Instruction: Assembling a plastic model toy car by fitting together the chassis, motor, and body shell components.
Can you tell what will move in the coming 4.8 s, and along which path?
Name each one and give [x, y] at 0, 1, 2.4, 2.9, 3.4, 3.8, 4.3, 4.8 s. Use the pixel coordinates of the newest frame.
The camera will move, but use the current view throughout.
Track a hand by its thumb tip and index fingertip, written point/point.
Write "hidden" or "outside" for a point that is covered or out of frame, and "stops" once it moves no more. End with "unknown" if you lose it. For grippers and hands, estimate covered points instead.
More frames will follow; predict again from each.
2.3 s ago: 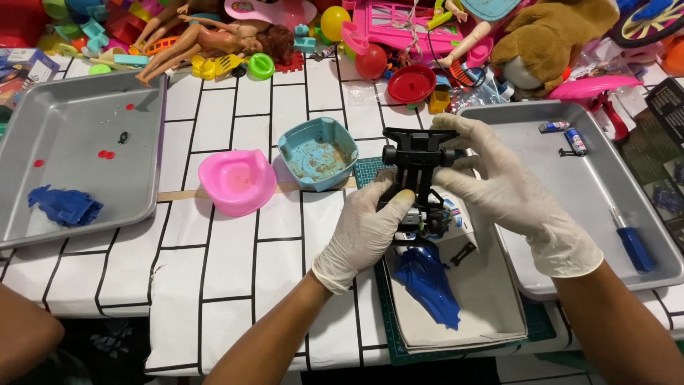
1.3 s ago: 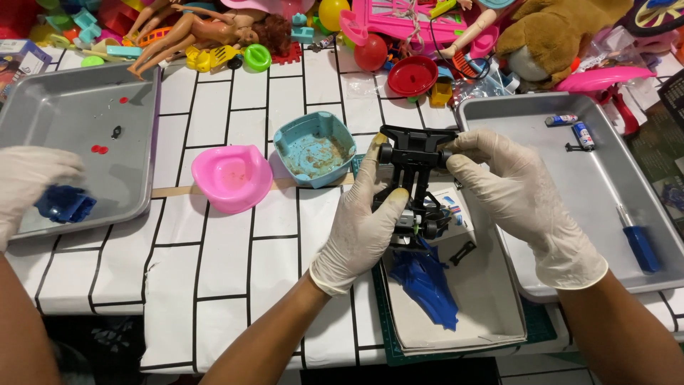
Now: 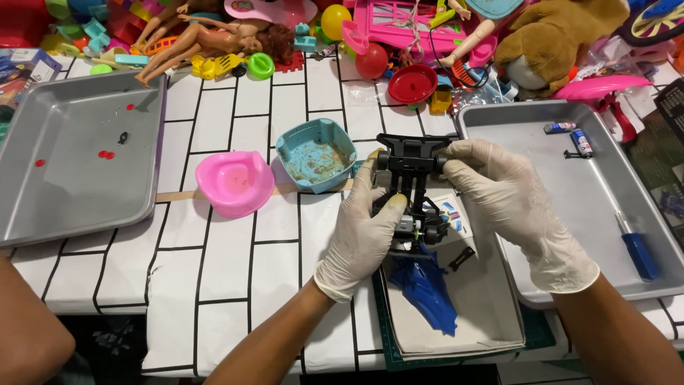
black toy car chassis: [413, 192] [344, 160] [376, 189] [387, 167] [457, 252] stops
blue car body shell: [423, 289] [423, 289] [551, 259] [536, 240] [585, 264] [567, 220] [482, 175] [428, 181]
small blue plastic piece: hidden hidden hidden hidden hidden [534, 157] [532, 136] [490, 149]
left hand: [403, 194]/[388, 148] [342, 153]/[332, 127] [373, 177]/[363, 139] [377, 154]/[359, 120] [440, 225]/[425, 201] [489, 259]/[477, 190] [465, 204]/[461, 187] [438, 177]/[442, 166]
right hand: [449, 169]/[446, 153] [419, 220]/[413, 192] [455, 304]/[460, 296] [449, 253]/[446, 244] [525, 207]/[517, 186] [548, 141]/[547, 142] [545, 118]/[552, 112] [492, 150]/[520, 134]

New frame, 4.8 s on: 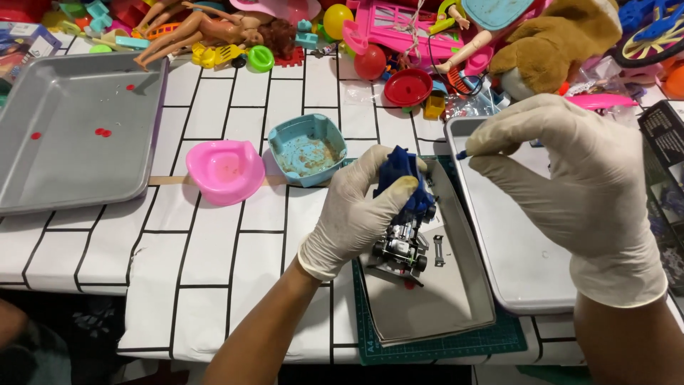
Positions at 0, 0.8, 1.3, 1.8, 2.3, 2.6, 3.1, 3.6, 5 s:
blue car body shell: [402, 182] [410, 205] [413, 210] [408, 208] [408, 206] [405, 202] [407, 203] [405, 204] [406, 211]
small blue plastic piece: [462, 155] [431, 174] [438, 184] [432, 181] [431, 168] [426, 170] [425, 164] hidden hidden
left hand: [414, 179]/[419, 169] [428, 207]/[430, 186] [428, 206]/[431, 188] [421, 206]/[424, 174] [419, 200]/[419, 167] [416, 202]/[416, 167] [428, 214]/[410, 166] [424, 212]/[410, 168] [422, 212]/[411, 172]
right hand: [464, 156]/[488, 142] [437, 181]/[431, 160] [440, 178]/[434, 174] [437, 175]/[429, 171] [436, 163]/[426, 151] [431, 179]/[418, 153] [439, 166]/[442, 151] [433, 180]/[430, 166] [433, 185]/[430, 173]

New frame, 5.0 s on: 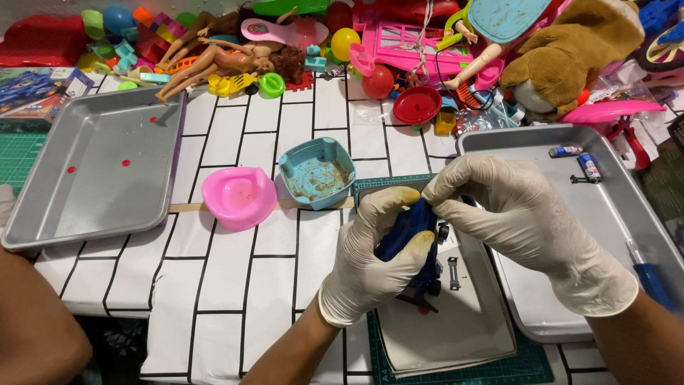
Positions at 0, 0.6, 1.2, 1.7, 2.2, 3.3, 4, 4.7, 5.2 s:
black toy car chassis: [425, 284] [425, 284] [425, 284] [425, 284] [425, 284] [425, 284] [425, 284] [409, 246] [420, 277]
blue car body shell: [409, 235] [408, 235] [402, 230] [407, 228] [413, 214] [421, 176] [387, 172] [336, 158] [335, 158]
left hand: [427, 236]/[414, 196] [427, 235]/[413, 197] [415, 226]/[397, 192] [419, 227]/[406, 187] [424, 226]/[404, 170] [396, 203]/[411, 183] [383, 186]/[384, 173] [338, 170]/[336, 159] [336, 171]/[336, 164]
right hand: [437, 208]/[433, 197] [435, 209]/[431, 198] [423, 220]/[419, 189] [428, 212]/[427, 179] [436, 198]/[438, 152] [433, 221]/[435, 121] [429, 217]/[429, 164] [465, 264]/[444, 224] [478, 315]/[459, 274]

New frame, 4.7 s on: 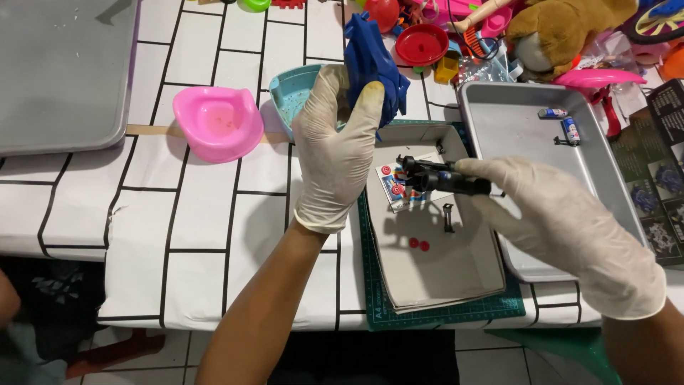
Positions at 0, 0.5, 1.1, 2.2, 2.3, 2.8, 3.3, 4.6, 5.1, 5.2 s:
black toy car chassis: [444, 180] [446, 215] [435, 229] [435, 235] stops
blue car body shell: [373, 70] [376, 68] [394, 79] [386, 85] [383, 85] [406, 103] [412, 115] [413, 113] [420, 113] [420, 114]
left hand: [375, 85]/[371, 72] [376, 84]/[373, 77] [396, 96]/[390, 95] [386, 91]/[382, 88] [383, 90]/[379, 88] [403, 105]/[406, 89] [422, 118]/[422, 100] [418, 118]/[408, 91] [423, 120]/[413, 91] [424, 120]/[412, 87]
right hand: [477, 208]/[461, 166] [483, 257]/[473, 217] [451, 286]/[447, 248] [402, 204]/[397, 200] [413, 192]/[403, 181] [463, 140]/[453, 134] [458, 131]/[457, 124] [458, 132]/[457, 109] [454, 143]/[462, 117] [452, 149]/[459, 130]

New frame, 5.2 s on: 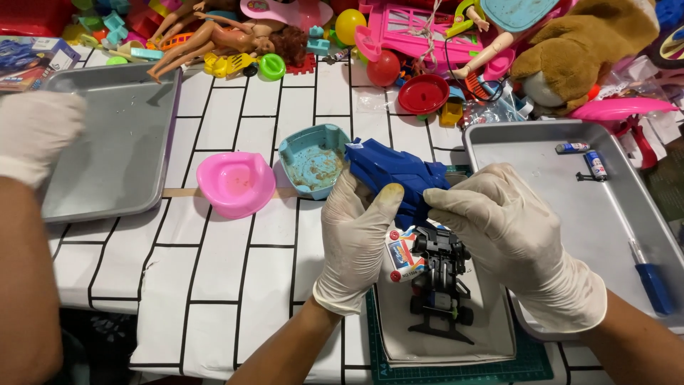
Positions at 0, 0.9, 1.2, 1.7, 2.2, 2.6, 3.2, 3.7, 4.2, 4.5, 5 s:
blue car body shell: [395, 176] [394, 176] [396, 177] [394, 178] [393, 178] [395, 180] [395, 180] [404, 178] [402, 178] [418, 188] [506, 146]
left hand: [399, 183]/[388, 152] [400, 180]/[386, 149] [399, 180]/[393, 154] [396, 180]/[394, 162] [395, 180]/[391, 153] [397, 181]/[390, 154] [397, 179]/[390, 156] [399, 183]/[395, 153] [403, 182]/[397, 152] [428, 196]/[423, 167] [436, 252]/[432, 221]
right hand: [430, 208]/[432, 191] [443, 188]/[445, 180] [441, 194]/[443, 185] [436, 197]/[430, 185] [443, 188]/[438, 185] [444, 191]/[443, 185] [441, 189]/[434, 180] [440, 203]/[440, 142] [437, 205]/[435, 152] [423, 240]/[429, 155] [503, 214]/[538, 90]

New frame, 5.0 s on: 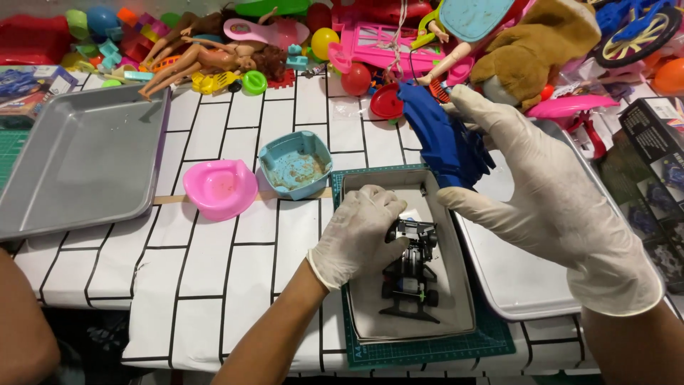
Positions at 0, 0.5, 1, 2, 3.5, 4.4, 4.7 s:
black toy car chassis: [410, 265] [407, 253] [390, 214] [361, 189] [328, 171] [349, 204] [350, 191]
blue car body shell: [446, 139] [423, 156] [432, 147] [399, 167] [382, 290] stops
small black plastic clip: hidden hidden hidden hidden [396, 205] [378, 195] hidden
left hand: [406, 242]/[400, 214] [402, 230]/[398, 209] [388, 190]/[369, 158] [333, 165]/[338, 140] [305, 150]/[294, 134] [333, 164]/[329, 146] [345, 164]/[337, 149]
right hand: [445, 197]/[458, 89] [436, 202]/[418, 116] [437, 197]/[424, 110] [416, 208]/[401, 134] [411, 230]/[409, 223] [360, 190]/[344, 183] [367, 180]/[357, 169]

